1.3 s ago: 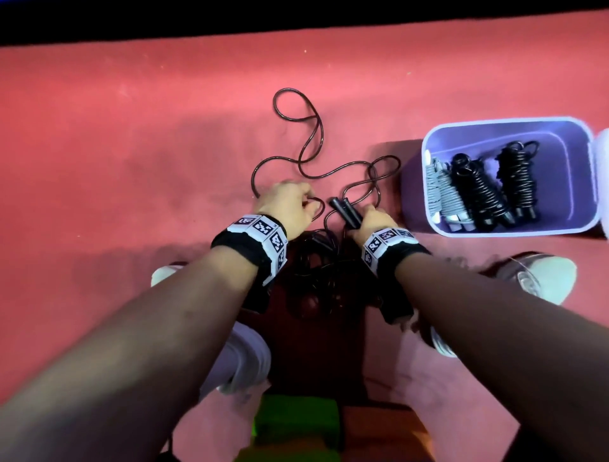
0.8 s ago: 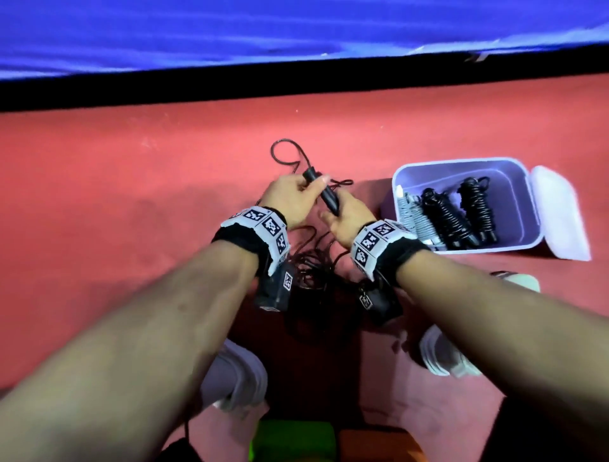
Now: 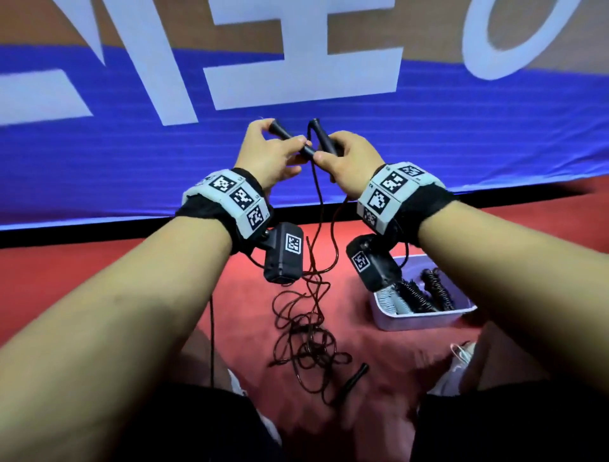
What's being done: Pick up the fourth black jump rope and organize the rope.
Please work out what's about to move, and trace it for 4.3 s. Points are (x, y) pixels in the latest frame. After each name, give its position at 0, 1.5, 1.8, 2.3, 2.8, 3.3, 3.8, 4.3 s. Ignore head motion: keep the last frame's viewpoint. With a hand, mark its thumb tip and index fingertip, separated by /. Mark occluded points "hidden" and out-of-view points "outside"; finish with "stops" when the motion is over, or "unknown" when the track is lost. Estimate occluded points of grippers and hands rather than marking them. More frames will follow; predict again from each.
black jump rope: (295, 143) (309, 174) (287, 157) (308, 171) (270, 159) (291, 169) (276, 149) (247, 141)
black jump rope: (312, 329) (314, 316) stops
left hand: (299, 137)/(281, 123) (294, 141)/(293, 145) (245, 155)/(247, 160) (314, 217)/(322, 204) (295, 157)/(297, 161) (311, 182)/(314, 194) (296, 152)/(305, 167) (269, 141)/(279, 154)
right hand: (312, 154)/(319, 155) (303, 253)/(302, 255) (330, 225)/(328, 228) (335, 153)/(326, 156) (320, 221)/(310, 207) (348, 150)/(342, 155) (304, 241)/(296, 238) (293, 235)/(300, 225)

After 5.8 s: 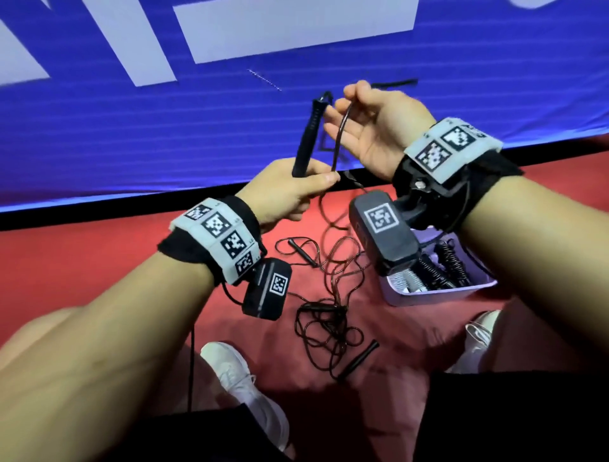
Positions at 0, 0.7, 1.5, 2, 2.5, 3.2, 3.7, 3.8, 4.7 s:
black jump rope: (307, 148) (259, 126) (249, 114) (296, 146) (247, 109) (297, 140) (231, 114) (246, 123) (295, 131)
left hand: (333, 177)/(331, 184) (294, 117)/(275, 143) (292, 112)/(288, 122) (327, 176)/(321, 182) (278, 109)/(289, 110) (312, 164)/(318, 163) (263, 104)/(268, 118) (268, 108)/(281, 132) (316, 150)/(325, 157)
right hand: (359, 82)/(348, 90) (328, 129)/(321, 141) (308, 244)/(295, 237) (364, 80)/(359, 86) (302, 256)/(290, 255) (357, 102)/(350, 105) (310, 191)/(310, 205) (325, 144)/(318, 153) (345, 137)/(339, 133)

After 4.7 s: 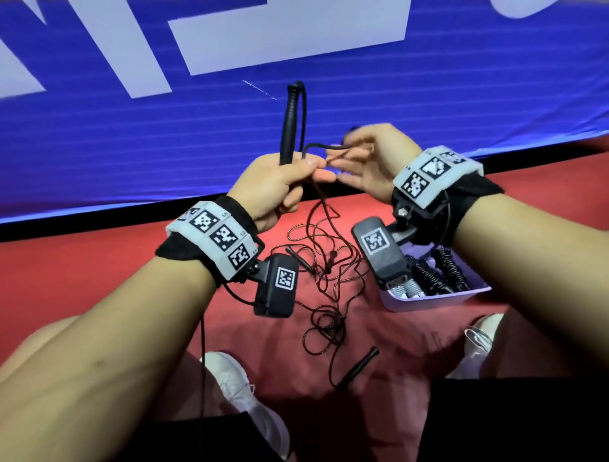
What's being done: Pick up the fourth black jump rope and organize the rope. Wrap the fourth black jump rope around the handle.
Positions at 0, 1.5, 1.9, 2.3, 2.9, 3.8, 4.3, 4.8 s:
black jump rope: (289, 143) (251, 150) (309, 181) (323, 184) (313, 176) (313, 163) (318, 158) (323, 153)
left hand: (311, 161)/(320, 168) (284, 158)/(283, 158) (309, 184)/(312, 202) (320, 199)/(325, 205) (307, 193)/(306, 198) (301, 179)/(313, 153) (307, 182)/(309, 184) (306, 162)/(318, 165)
right hand: (339, 147)/(333, 144) (304, 214)/(313, 226) (340, 148)/(335, 156) (350, 146)/(357, 154) (333, 140)/(336, 168) (351, 132)/(340, 135) (358, 123)/(354, 127) (364, 121)/(372, 132)

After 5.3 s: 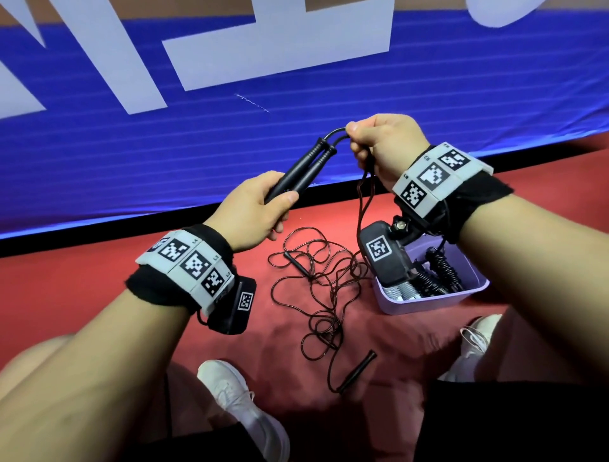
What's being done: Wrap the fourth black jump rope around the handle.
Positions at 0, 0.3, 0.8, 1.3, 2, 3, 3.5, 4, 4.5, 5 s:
black jump rope: (304, 170) (303, 169) (258, 138) (252, 150) (229, 141) (312, 195) (319, 212) (329, 189) (280, 164) (277, 165)
left hand: (295, 190)/(297, 194) (297, 193)/(296, 198) (265, 150)/(272, 159) (264, 154)/(278, 161) (245, 145)/(255, 152) (298, 205)/(299, 183) (330, 237)/(324, 220) (331, 225)/(325, 197) (283, 179)/(273, 173) (280, 180)/(274, 181)
right hand: (346, 127)/(352, 138) (345, 126)/(351, 138) (320, 170)/(315, 179) (302, 193)/(299, 212) (293, 227)/(298, 232) (333, 161)/(327, 161) (330, 155)/(324, 158) (333, 173)/(331, 177) (292, 206)/(291, 221) (294, 204)/(291, 217)

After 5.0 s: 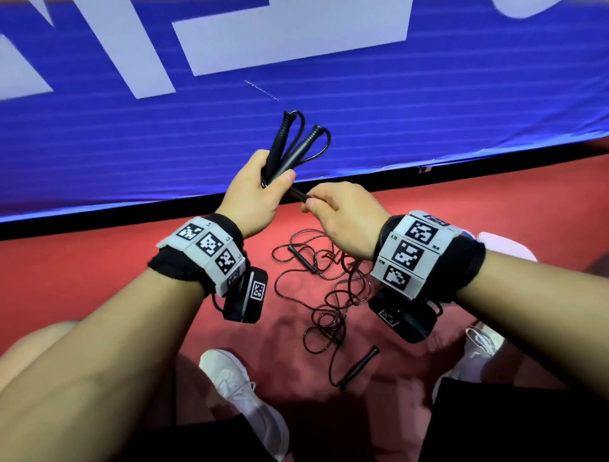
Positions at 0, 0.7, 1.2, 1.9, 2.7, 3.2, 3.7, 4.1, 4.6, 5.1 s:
black jump rope: (288, 154) (282, 162) (303, 186) (346, 236) (316, 159) (300, 147) (300, 146) (277, 151) (279, 151) (301, 181)
left hand: (290, 170)/(285, 171) (281, 173)/(274, 175) (298, 201)/(286, 200) (343, 235)/(337, 241) (305, 165)/(300, 180) (299, 157)/(288, 164) (297, 158)/(284, 167) (276, 159)/(262, 165) (276, 159)/(258, 170) (291, 188)/(273, 193)
right hand: (305, 195)/(301, 209) (303, 208)/(313, 220) (333, 187)/(331, 192) (346, 191)/(356, 194) (308, 204)/(302, 186) (300, 189)/(300, 208) (309, 188)/(305, 205) (320, 193)/(321, 211) (326, 201)/(331, 212) (325, 176)/(328, 190)

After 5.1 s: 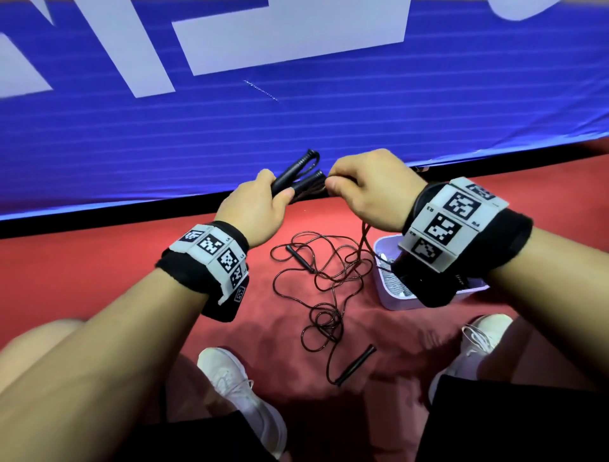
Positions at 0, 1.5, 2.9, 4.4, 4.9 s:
black jump rope: (300, 179) (325, 162) (293, 167) (331, 177) (328, 156)
left hand: (290, 186)/(272, 191) (309, 175)/(311, 172) (286, 176)/(278, 180) (321, 189)/(321, 177) (316, 170)/(313, 168)
right hand: (323, 175)/(326, 188) (325, 211)/(316, 213) (319, 189)/(326, 210) (324, 192)/(326, 200) (320, 201)/(310, 198)

